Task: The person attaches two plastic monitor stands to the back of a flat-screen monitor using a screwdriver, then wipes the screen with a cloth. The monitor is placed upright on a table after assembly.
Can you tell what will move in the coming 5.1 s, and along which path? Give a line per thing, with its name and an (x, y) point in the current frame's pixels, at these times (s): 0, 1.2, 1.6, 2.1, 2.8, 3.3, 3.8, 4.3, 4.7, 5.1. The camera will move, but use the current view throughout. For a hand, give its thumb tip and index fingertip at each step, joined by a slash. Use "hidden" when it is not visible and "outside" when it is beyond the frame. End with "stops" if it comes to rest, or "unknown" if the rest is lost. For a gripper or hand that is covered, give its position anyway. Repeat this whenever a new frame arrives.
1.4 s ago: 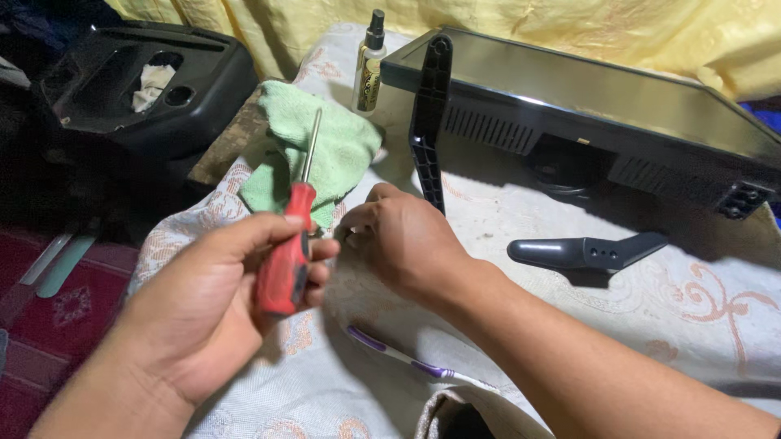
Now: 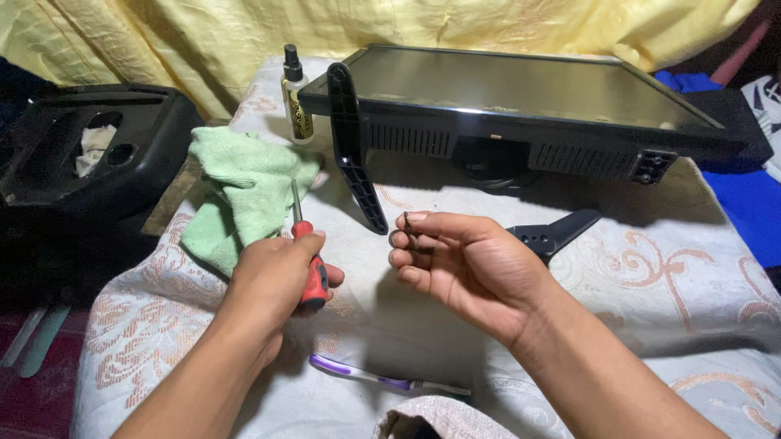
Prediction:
red-handled screwdriver: (305, 244) (338, 222) stops
black plastic monitor stand: (545, 238) (545, 238) (534, 244) (525, 281) (525, 281) (525, 281) (525, 281) (509, 228) (483, 235) (435, 228)
small dark screw: (406, 223) hidden hidden hidden hidden hidden (465, 247) (481, 255) (419, 237) (395, 207)
left hand: (319, 235)/(328, 258) (479, 249)/(462, 221) (493, 263)/(486, 243) (447, 224)/(440, 216) (510, 237)/(505, 243) (528, 242)/(526, 247) (460, 249)/(468, 261) (477, 256)/(490, 265) (410, 236)/(430, 245) (386, 205)/(397, 219)
right hand: (416, 214)/(404, 224) (538, 214)/(533, 228) (570, 225)/(560, 235) (555, 224)/(545, 231) (528, 227)/(523, 239) (527, 228)/(534, 251) (519, 264)/(552, 307) (520, 222)/(533, 252) (476, 245)/(480, 264) (457, 245)/(464, 252)

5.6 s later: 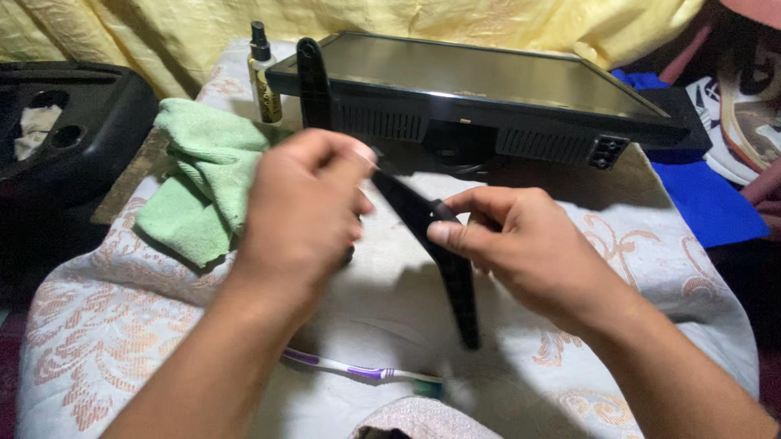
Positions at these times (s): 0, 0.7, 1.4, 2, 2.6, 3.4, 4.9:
black plastic monitor stand: (442, 237) (463, 228) (456, 228) (453, 227) (444, 248) (438, 243) (448, 115)
small dark screw: (393, 191) (455, 192) hidden hidden (444, 245) hidden hidden
left hand: (363, 157)/(370, 168) (454, 204)/(448, 197) (447, 218)/(435, 228) (443, 217)/(436, 221) (438, 221)/(417, 238) (435, 214)/(447, 227) (442, 101)/(448, 114)
right hand: (433, 234)/(434, 230) (482, 164)/(469, 195) (461, 196)/(442, 230) (461, 196)/(446, 234) (455, 205)/(445, 237) (445, 216)/(426, 218) (327, 309)/(286, 354)

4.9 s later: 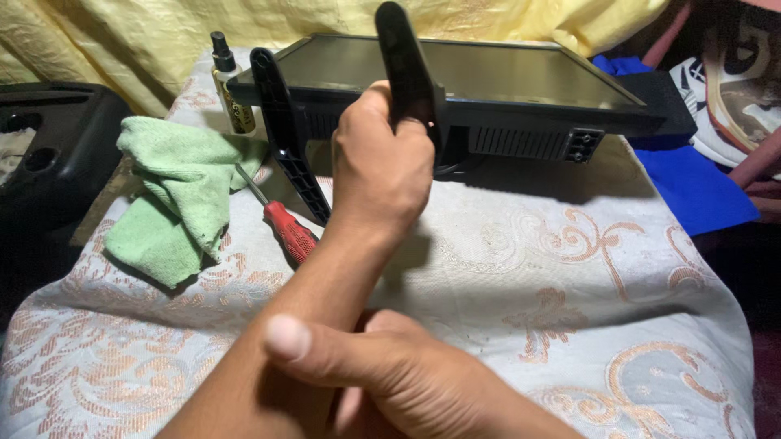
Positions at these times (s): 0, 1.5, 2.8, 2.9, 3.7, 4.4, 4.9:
black plastic monitor stand: (423, 112) (406, 191) (493, 214) (503, 214) (525, 207) (533, 195) (544, 193)
black flat-screen monitor: (454, 91) (454, 91) (439, 105) (443, 104) (464, 108) stops
left hand: (417, 97)/(426, 111) (399, 179)/(413, 195) (483, 205)/(500, 216) (494, 206)/(511, 216) (515, 198)/(519, 227) (536, 188)/(518, 223) (540, 189)/(521, 215)
right hand: (295, 326)/(264, 369) (669, 110)/(596, 174) (637, 153)/(592, 171) (641, 155)/(594, 176) (559, 224)/(550, 215) (544, 216)/(555, 223) (552, 209)/(558, 221)

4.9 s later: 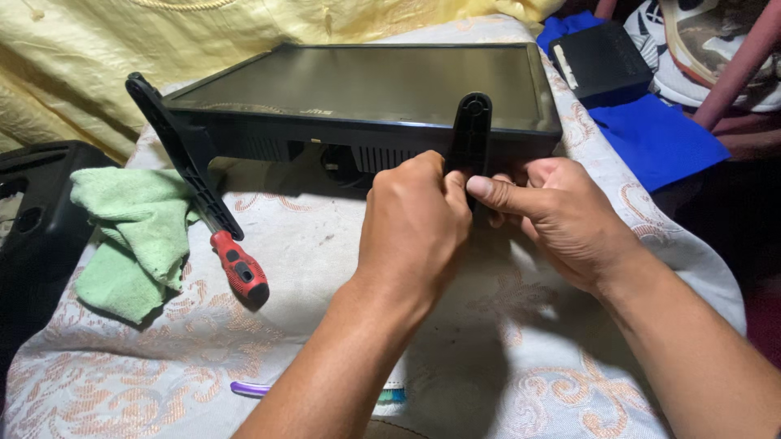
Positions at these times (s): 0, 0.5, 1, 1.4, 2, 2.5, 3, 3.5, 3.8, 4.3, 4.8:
red-handled screwdriver: (228, 251) (228, 251) (228, 251) (228, 251) (228, 251) (228, 251) (230, 245) (240, 307) (352, 333) (412, 274) (416, 269)
black plastic monitor stand: (467, 171) (467, 171) (464, 142) (461, 156) (465, 158) (462, 175) (464, 171) stops
left hand: (459, 168)/(448, 196) (454, 171)/(451, 200) (457, 151)/(445, 177) (452, 155)/(447, 173) (453, 161)/(450, 181) (336, 176)/(349, 213) (258, 245)/(230, 280) (236, 320)/(257, 335) (340, 390)/(352, 368) (421, 287)/(438, 325) (424, 283)/(447, 319)
right hand: (479, 185)/(492, 195) (486, 165)/(482, 182) (490, 138)/(466, 172) (476, 169)/(460, 172) (479, 167)/(497, 176) (484, 168)/(504, 181) (483, 168)/(494, 177) (485, 170)/(488, 180) (485, 165)/(498, 176) (483, 163)/(502, 177) (485, 167)/(489, 176)

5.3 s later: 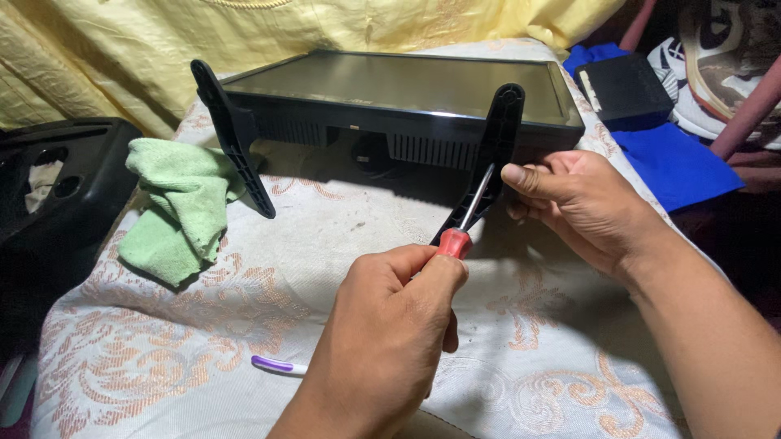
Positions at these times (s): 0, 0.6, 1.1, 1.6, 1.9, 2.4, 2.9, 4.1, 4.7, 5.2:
red-handled screwdriver: (453, 245) (454, 248) (451, 240) (446, 236) (444, 233) (445, 232) (450, 215) (443, 230) (448, 230) (469, 215)
left hand: (457, 260)/(473, 302) (434, 244)/(457, 295) (467, 253)/(444, 269) (447, 259)/(432, 246) (429, 243)/(420, 273) (450, 214)/(448, 286) (448, 236)/(419, 260) (443, 248)/(422, 250) (428, 216)/(448, 246) (470, 232)/(444, 237)

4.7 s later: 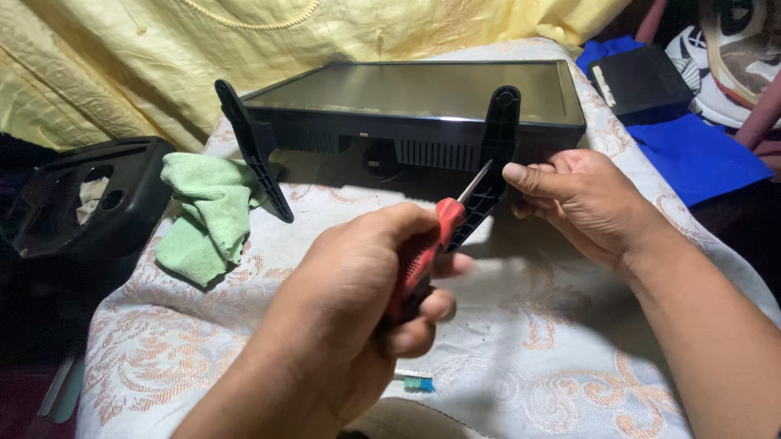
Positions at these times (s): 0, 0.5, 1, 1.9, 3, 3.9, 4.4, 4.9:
red-handled screwdriver: (439, 227) (453, 211) (447, 212) (448, 169) (431, 156) (444, 167) (447, 164) (453, 166)
black plastic monitor stand: (494, 168) (493, 168) (494, 171) (492, 133) (484, 131) (486, 139) stops
black flat-screen monitor: (412, 106) (412, 106) (412, 106) (416, 90) (413, 83) (414, 87) stops
left hand: (428, 216)/(448, 244) (466, 229)/(444, 235) (459, 217)/(433, 228) (441, 174)/(445, 213) (435, 156)/(393, 207) (446, 174)/(413, 209) (444, 157)/(434, 217) (466, 165)/(430, 183)
right hand: (512, 167)/(514, 179) (513, 168)/(520, 181) (513, 170)/(525, 181) (507, 127)/(544, 148) (497, 127)/(524, 143) (501, 133)/(536, 147) (501, 138)/(540, 151) (506, 141)/(537, 156)

